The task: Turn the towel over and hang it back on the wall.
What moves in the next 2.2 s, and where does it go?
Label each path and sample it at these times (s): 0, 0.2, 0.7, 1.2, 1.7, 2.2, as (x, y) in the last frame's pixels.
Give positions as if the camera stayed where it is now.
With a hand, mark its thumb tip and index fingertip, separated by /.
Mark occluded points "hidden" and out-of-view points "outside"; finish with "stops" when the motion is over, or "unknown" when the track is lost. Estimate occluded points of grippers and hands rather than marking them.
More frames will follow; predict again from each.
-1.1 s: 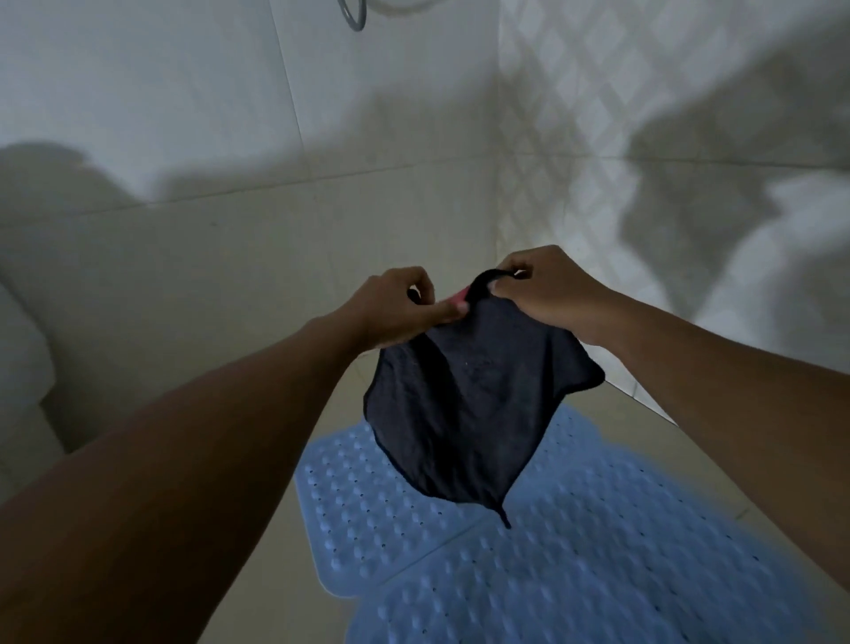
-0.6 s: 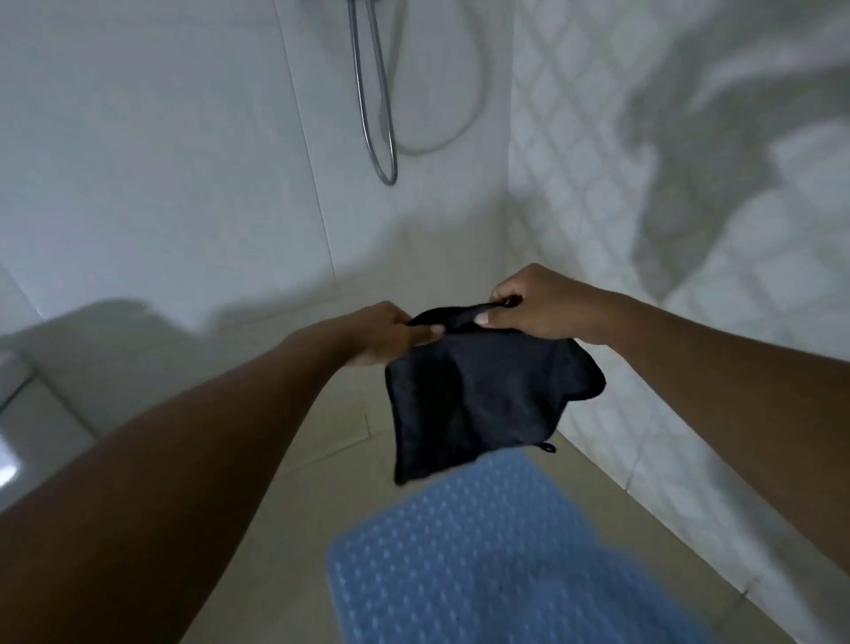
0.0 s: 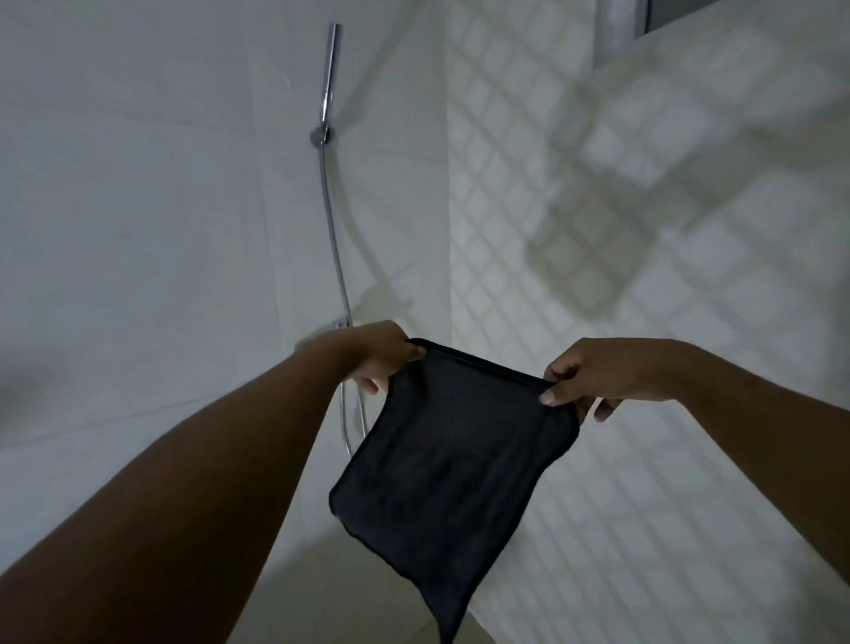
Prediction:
dark towel with red underside: (452, 465) (539, 425) (752, 385) outside hidden hidden
left hand: (421, 351)/(409, 370) (485, 325)/(480, 344) (682, 282)/(686, 296) outside unknown
right hand: (543, 403)/(550, 409) (622, 354)/(621, 367) outside unknown

